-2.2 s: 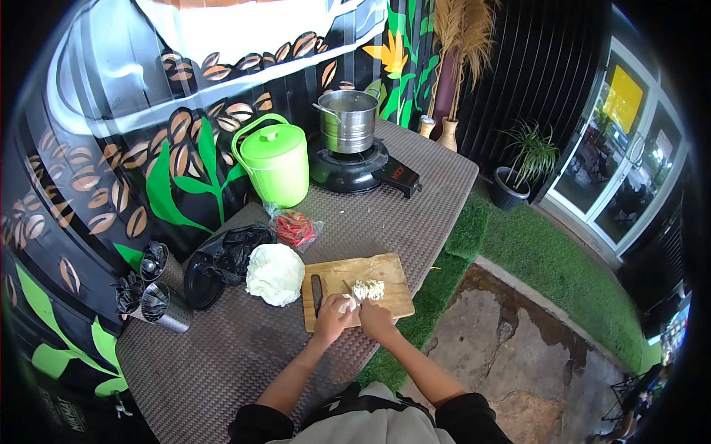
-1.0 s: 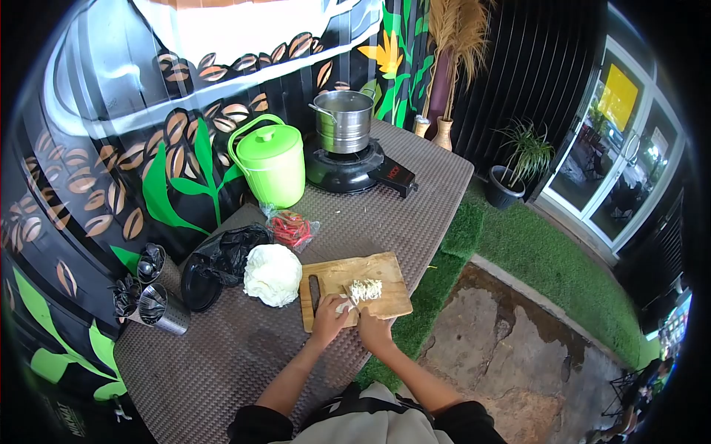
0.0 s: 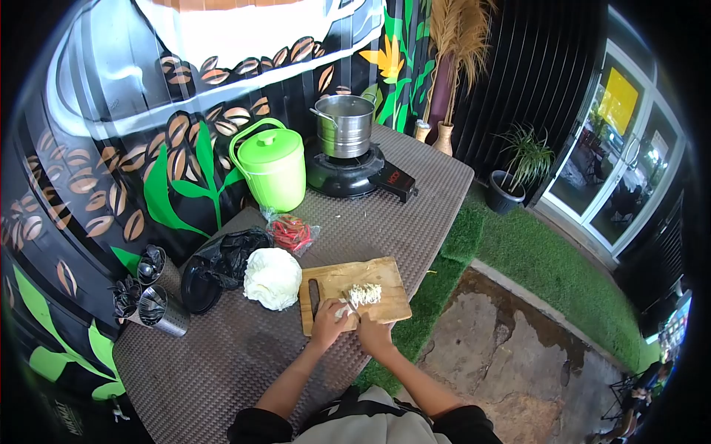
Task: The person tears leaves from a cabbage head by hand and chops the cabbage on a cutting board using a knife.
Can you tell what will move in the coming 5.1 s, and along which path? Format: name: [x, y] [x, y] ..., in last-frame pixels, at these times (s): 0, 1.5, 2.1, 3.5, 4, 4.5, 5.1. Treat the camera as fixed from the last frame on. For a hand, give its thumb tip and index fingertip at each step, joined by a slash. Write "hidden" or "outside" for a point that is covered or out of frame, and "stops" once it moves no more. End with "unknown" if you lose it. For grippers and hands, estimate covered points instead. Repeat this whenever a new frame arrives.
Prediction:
folded white cabbage leaves: [343, 311] [342, 309] [342, 308] [340, 309] [338, 310] [327, 299] [341, 305]
left hand: [347, 313]/[345, 305] [346, 313]/[344, 307] [347, 313]/[345, 308] [346, 316]/[344, 309] [345, 317]/[338, 304] [332, 303]/[326, 282] [347, 314]/[345, 308]

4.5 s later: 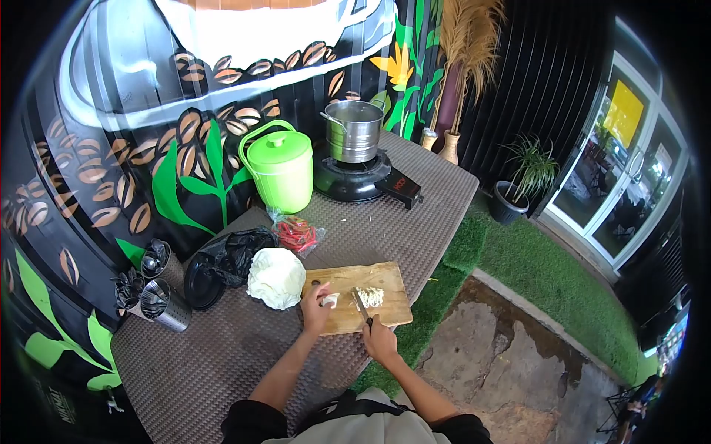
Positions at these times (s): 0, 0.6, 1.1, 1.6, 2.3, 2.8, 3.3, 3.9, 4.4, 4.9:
kitchen knife with black handle: [363, 311] [359, 315] [355, 316] [355, 311] [350, 307] stops
folded white cabbage leaves: [330, 301] [343, 307] [344, 309] [347, 310] [344, 311] stops
left hand: [335, 305]/[329, 284] [349, 316]/[347, 310] [350, 317]/[350, 310] [348, 317]/[349, 310] [347, 316]/[348, 311] stops
right hand: [365, 324]/[375, 324] [360, 331]/[370, 329] [359, 334]/[366, 334] [358, 328]/[364, 324] stops

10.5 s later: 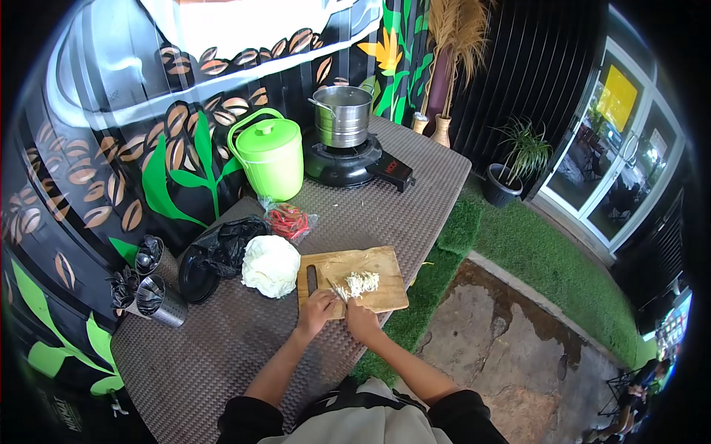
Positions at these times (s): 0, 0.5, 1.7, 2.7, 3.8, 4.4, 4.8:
right hand: [348, 310]/[354, 306] [345, 310]/[350, 307] [358, 316]/[367, 314] [350, 311]/[359, 308] stops

